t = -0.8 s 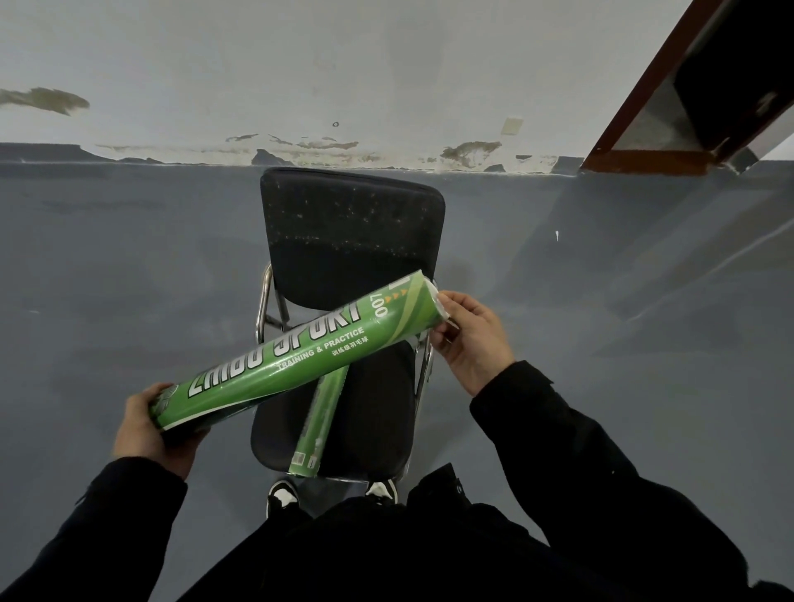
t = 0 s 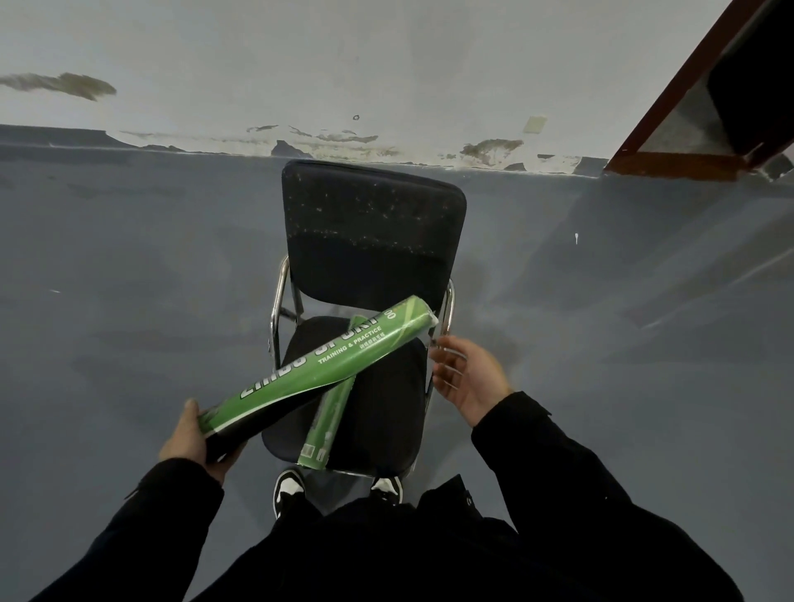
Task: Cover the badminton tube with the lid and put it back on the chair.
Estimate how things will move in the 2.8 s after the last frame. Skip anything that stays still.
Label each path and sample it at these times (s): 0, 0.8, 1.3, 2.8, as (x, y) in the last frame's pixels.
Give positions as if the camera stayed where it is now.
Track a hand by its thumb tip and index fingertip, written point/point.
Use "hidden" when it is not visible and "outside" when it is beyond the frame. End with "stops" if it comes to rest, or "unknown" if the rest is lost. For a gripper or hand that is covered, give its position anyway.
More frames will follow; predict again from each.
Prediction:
green badminton shuttlecock tube: (320, 370) (394, 375) (384, 385) (387, 372)
left hand: (200, 396)/(215, 411) (302, 397)/(321, 385) (301, 412)/(313, 396) (383, 445)/(364, 426)
right hand: (443, 340)/(432, 344) (394, 357)/(385, 370) (384, 366)/(375, 388) (390, 435)/(383, 435)

